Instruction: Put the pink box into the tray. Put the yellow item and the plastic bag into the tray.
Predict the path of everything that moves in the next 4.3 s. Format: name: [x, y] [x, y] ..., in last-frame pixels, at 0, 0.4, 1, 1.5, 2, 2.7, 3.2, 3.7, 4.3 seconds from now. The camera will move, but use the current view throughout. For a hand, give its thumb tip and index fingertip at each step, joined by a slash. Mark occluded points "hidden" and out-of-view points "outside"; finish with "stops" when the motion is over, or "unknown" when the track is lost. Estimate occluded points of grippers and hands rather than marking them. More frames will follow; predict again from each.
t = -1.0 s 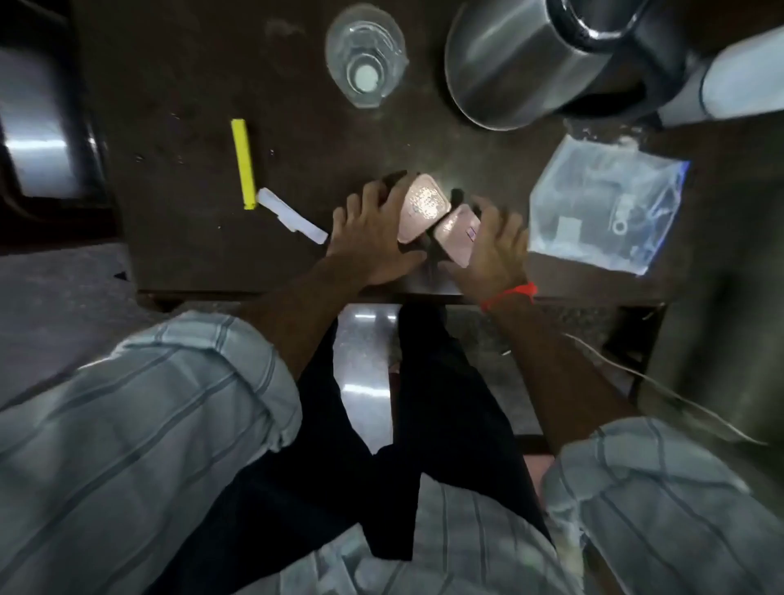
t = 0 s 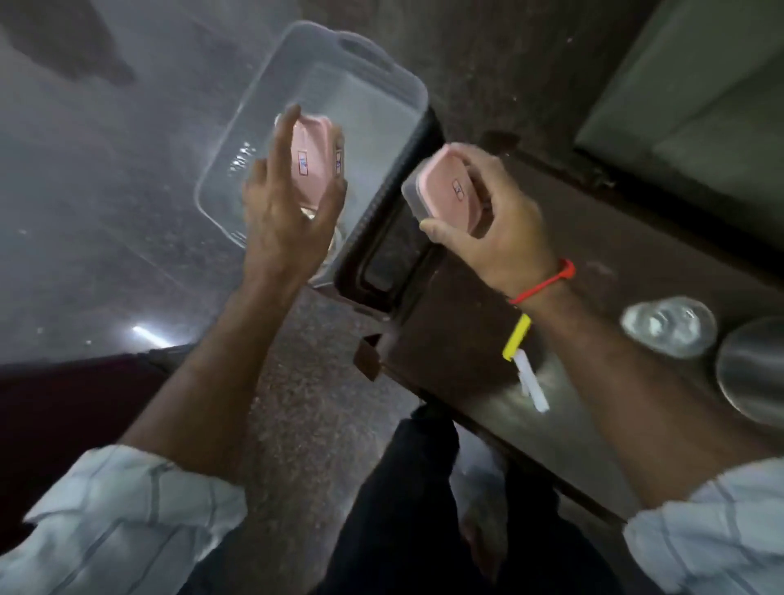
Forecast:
pink lidded box: [312, 162] [281, 120] [330, 133] [317, 156] stops
pink lidded box: [447, 191] [334, 149] [350, 174] [349, 194] stops
yellow bag clip: [517, 336] [517, 336] [517, 336] [517, 336] [517, 336] [628, 433] [717, 480] [685, 467] [454, 266]
white bag clip: [530, 380] [530, 380] [530, 380] [530, 380] [530, 380] [642, 443] [689, 474] [656, 459] [435, 287]
clear plastic zip bag: outside outside outside outside outside outside outside outside [559, 268]
left hand: [338, 180]/[288, 115] [305, 138]/[269, 90] [346, 144]/[327, 118] [346, 152]/[323, 126] [537, 336]/[518, 324] [635, 435]/[632, 437] [733, 488]/[713, 486] [699, 469]/[683, 464] [464, 263]/[462, 271]
right hand: [425, 227]/[454, 156] [328, 182]/[330, 129] [344, 196]/[356, 188] [398, 252]/[388, 247] [530, 406]/[555, 396] [640, 469]/[646, 469] outside outside [603, 278]/[594, 267]

